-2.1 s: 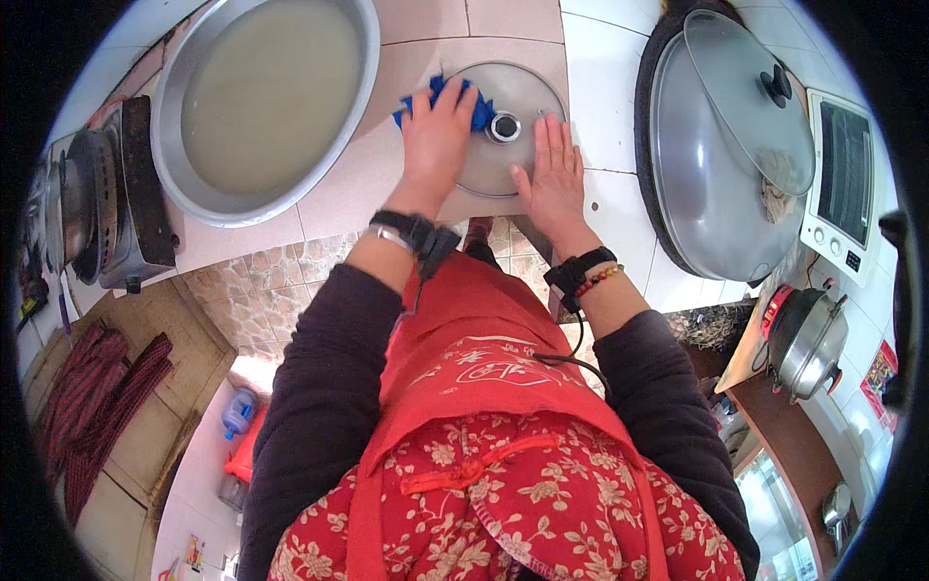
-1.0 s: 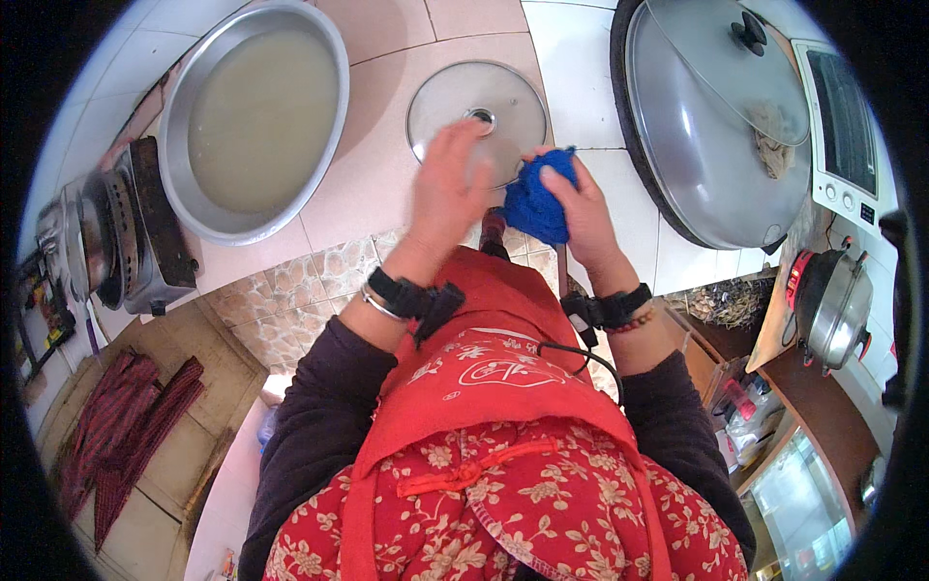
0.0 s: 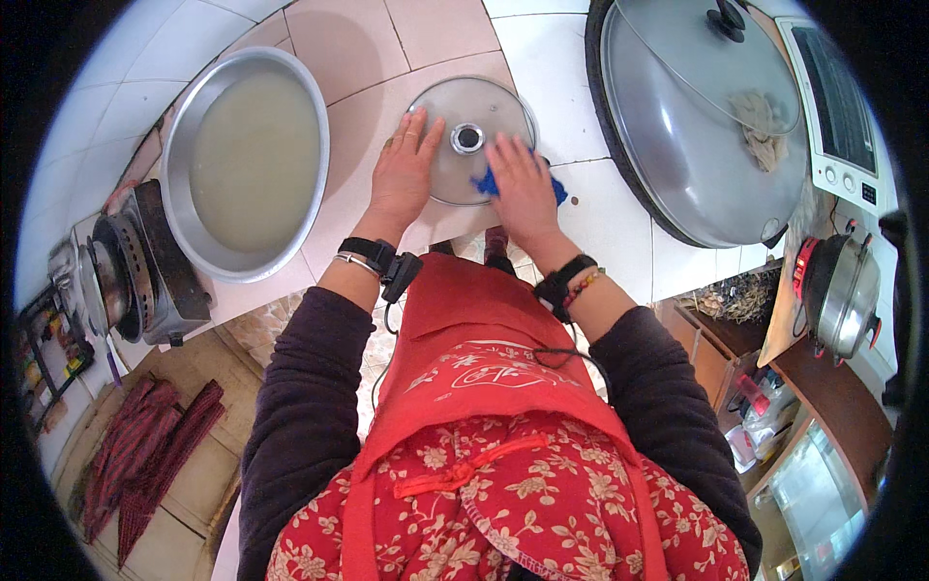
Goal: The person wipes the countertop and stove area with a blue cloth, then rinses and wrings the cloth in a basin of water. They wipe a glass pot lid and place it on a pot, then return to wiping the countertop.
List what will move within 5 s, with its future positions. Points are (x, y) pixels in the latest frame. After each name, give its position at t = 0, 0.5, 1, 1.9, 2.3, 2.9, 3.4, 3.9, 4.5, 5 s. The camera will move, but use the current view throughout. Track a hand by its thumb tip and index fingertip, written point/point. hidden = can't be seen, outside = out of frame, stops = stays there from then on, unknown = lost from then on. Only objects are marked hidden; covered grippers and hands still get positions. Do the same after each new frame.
blue cloth: (518, 180) (573, 224) (604, 239) (446, 299) (337, 388) (229, 497) (294, 490) (242, 437) (294, 487) (274, 464)
small glass pot lid with knob: (469, 139) (469, 140) (448, 135) (370, 355) (310, 434) (280, 474) (272, 464) (280, 466) (269, 462) (272, 464)
left hand: (420, 156)/(440, 122) (480, 151)/(468, 115) (431, 132)/(429, 120) (273, 385)/(326, 316) (264, 475)/(267, 422) (260, 496)/(250, 456) (259, 495)/(248, 450) (262, 493)/(253, 450) (259, 493)/(246, 452) (259, 494)/(246, 453)
right hand: (500, 191)/(495, 145) (594, 199)/(580, 171) (647, 217)/(611, 187) (424, 307)/(395, 242) (309, 396)/(293, 356) (221, 513)/(186, 486) (333, 494)/(298, 500) (266, 429)/(232, 448) (328, 487)/(291, 501) (310, 461)/(270, 480)

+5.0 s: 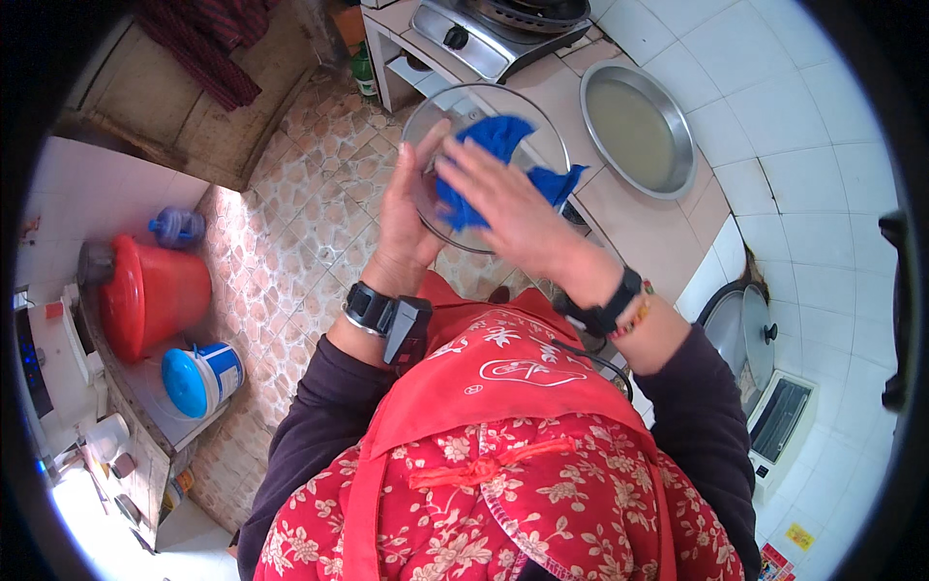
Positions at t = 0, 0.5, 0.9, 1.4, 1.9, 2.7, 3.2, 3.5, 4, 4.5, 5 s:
blue cloth: (496, 171) (511, 188) (513, 169) (579, 113) (534, 130) (533, 108) (545, 110) (559, 151) (545, 188) (506, 120) (518, 145)
small glass pot lid with knob: (485, 167) (488, 164) (499, 172) (494, 173) (482, 157) (457, 126) (495, 162) (496, 158) (497, 146) (515, 198) (451, 126)
left hand: (400, 140)/(447, 124) (407, 138)/(452, 125) (423, 141)/(464, 131) (422, 139)/(466, 129) (398, 131)/(440, 109) (365, 102)/(425, 85) (417, 118)/(463, 112) (427, 120)/(460, 111) (439, 139)/(457, 119) (446, 142)/(484, 135) (378, 115)/(395, 93)
right hand: (482, 221)/(450, 161) (487, 238)/(452, 179) (499, 220)/(471, 163) (580, 104)/(566, 65) (519, 122)/(530, 98) (524, 101)/(528, 70) (529, 106)/(533, 72) (553, 137)/(562, 127) (541, 169)/(548, 156) (510, 136)/(495, 77) (512, 134)/(521, 116)

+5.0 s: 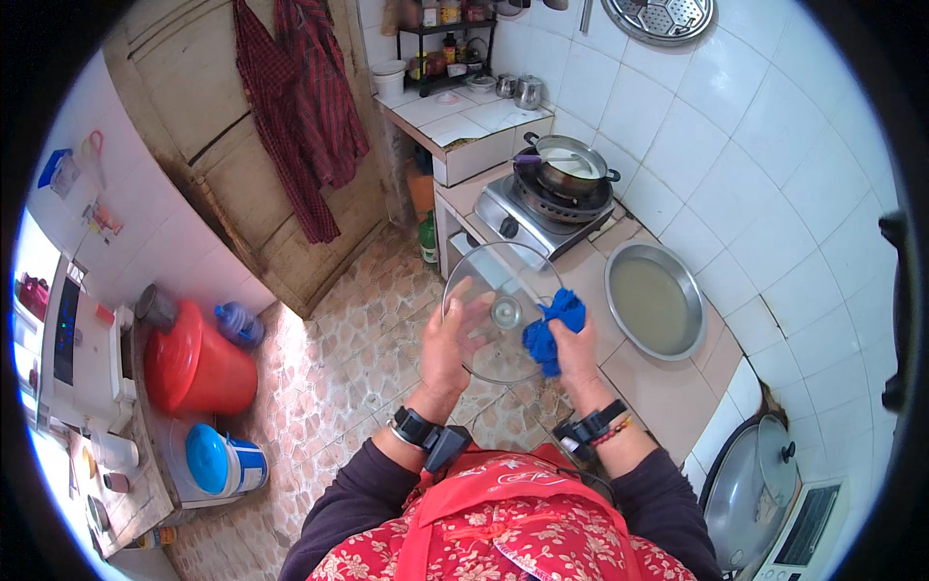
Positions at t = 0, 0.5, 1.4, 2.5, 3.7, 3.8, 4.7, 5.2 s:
blue cloth: (553, 328) (565, 317) (521, 397) (606, 320) (576, 287) (570, 282) (570, 262) (570, 262)
small glass pot lid with knob: (505, 312) (511, 340) (434, 278) (495, 269) (518, 196) (520, 187) (587, 162) (624, 143)
left hand: (457, 300)/(468, 282) (463, 322)/(498, 302) (374, 285)/(400, 260) (428, 262)/(461, 241) (463, 177)/(486, 175) (465, 163)/(493, 166) (548, 125)/(576, 143) (522, 146)/(510, 128)
right hand: (549, 319)/(557, 305) (558, 320)/(561, 284) (523, 392)/(512, 362) (601, 324)/(605, 288) (568, 293)/(581, 276) (566, 295)/(581, 272) (607, 163)/(585, 157) (634, 135)/(623, 135)

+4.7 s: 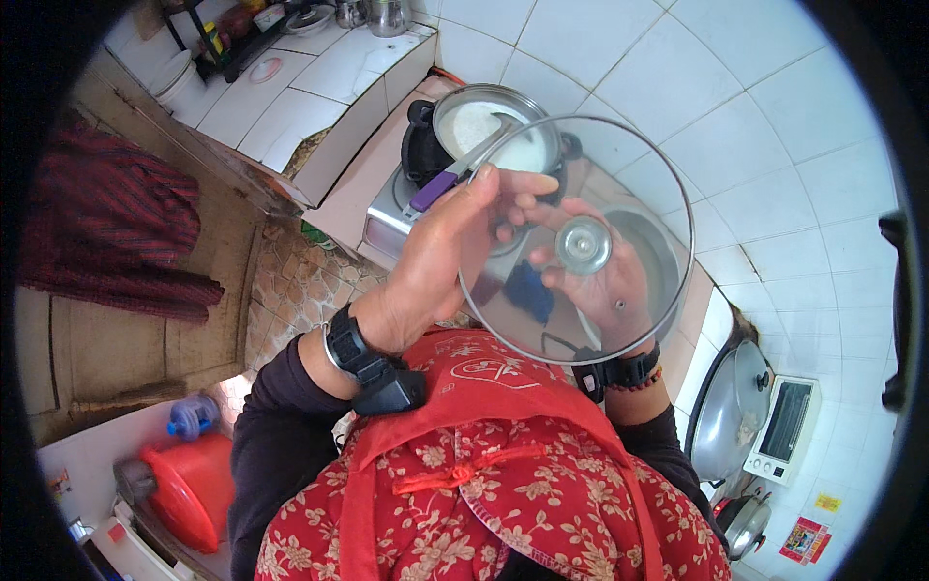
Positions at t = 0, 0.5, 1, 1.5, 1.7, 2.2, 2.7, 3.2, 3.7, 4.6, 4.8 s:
small glass pot lid with knob: (578, 241) (624, 149) (552, 101) (522, 108) (531, 103) (557, 109) (567, 118) (569, 120) (568, 120) (496, 133) (496, 134)
steel ladle with purple handle: (470, 157) (470, 157) (471, 156) (467, 154) (465, 152) (448, 150) (456, 159) (459, 162) (457, 162) (367, 155) (363, 154)
left hand: (484, 166)/(547, 189) (419, 171)/(383, 129) (442, 207)/(414, 175) (445, 190)/(445, 204) (437, 200)/(440, 205) (407, 217)/(422, 213) (416, 231)/(427, 221) (418, 235)/(429, 223) (411, 238)/(421, 223) (337, 254)/(357, 234) (335, 257)/(353, 235)
right hand: (611, 229)/(561, 202) (652, 143)/(618, 123) (572, 87)/(574, 76) (528, 92)/(531, 82) (541, 87)/(545, 78) (570, 93)/(573, 84) (584, 105)/(586, 93) (586, 106)/(587, 96) (583, 108)/(585, 97) (508, 118)/(509, 106) (501, 119)/(502, 107)

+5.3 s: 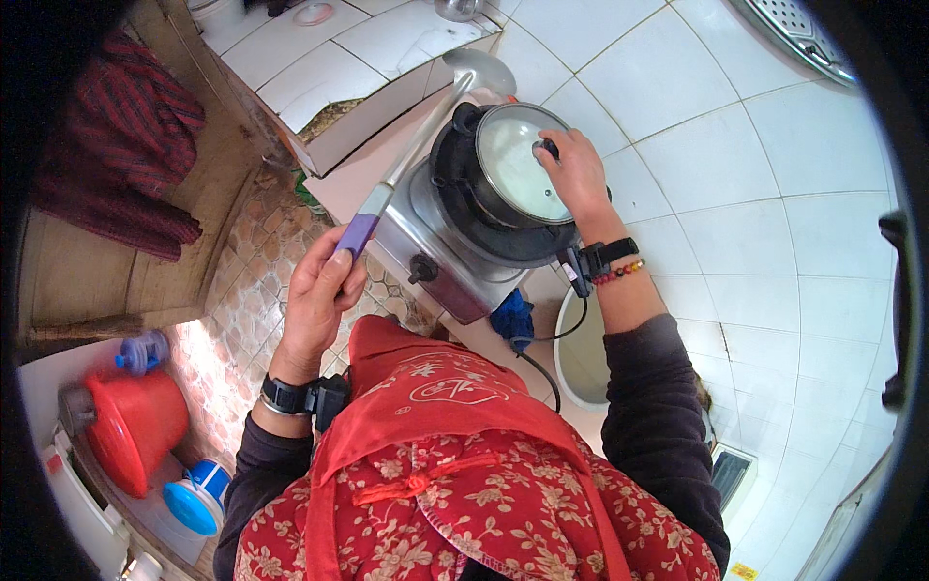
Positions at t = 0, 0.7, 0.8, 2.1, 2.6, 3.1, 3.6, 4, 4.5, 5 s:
steel ladle with purple handle: (409, 154) (545, 259) (572, 312) outside outside outside outside outside outside outside
left hand: (345, 251)/(367, 234) (444, 303)/(464, 283) (478, 339)/(497, 324) outside outside outside outside outside outside outside
right hand: (539, 151)/(546, 135) (529, 328)/(518, 315) (521, 358)/(509, 333) outside outside outside outside outside outside outside

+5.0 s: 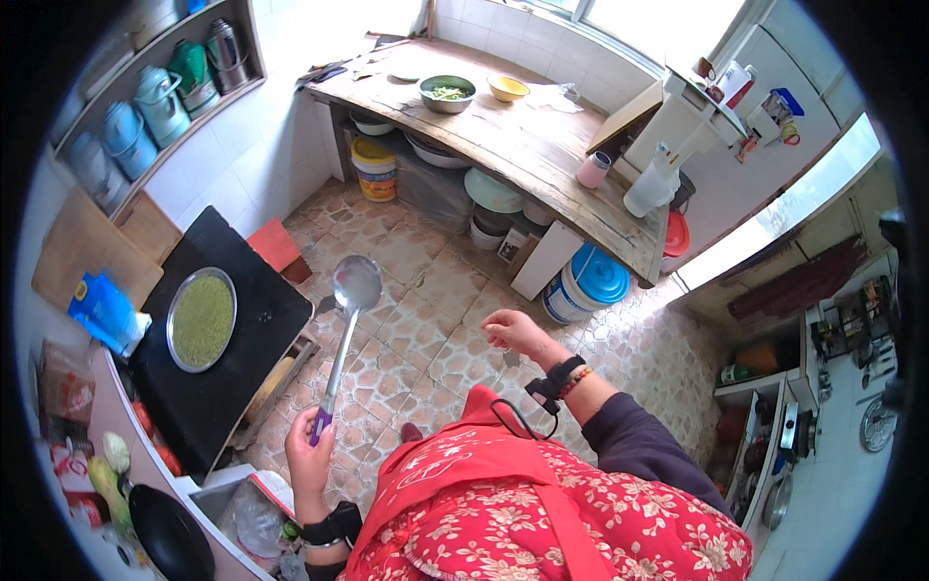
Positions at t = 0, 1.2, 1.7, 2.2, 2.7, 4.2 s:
steel ladle with purple handle: (338, 360) (463, 99) (464, 74) (485, 77) (544, 119) (539, 136)
yellow enamel bowl: (508, 89) (508, 89) (509, 90) (528, 100) (567, 130) (566, 131)
left hand: (331, 427)/(323, 414) (437, 117)/(433, 115) (442, 81)/(439, 81) (463, 84)/(460, 83) (523, 118)/(524, 119) (509, 121)/(520, 146)
right hand: (487, 329)/(483, 331) (528, 136)/(517, 139) (513, 108)/(508, 114) (530, 124)/(526, 125) (563, 152)/(559, 155) (545, 177)/(538, 178)

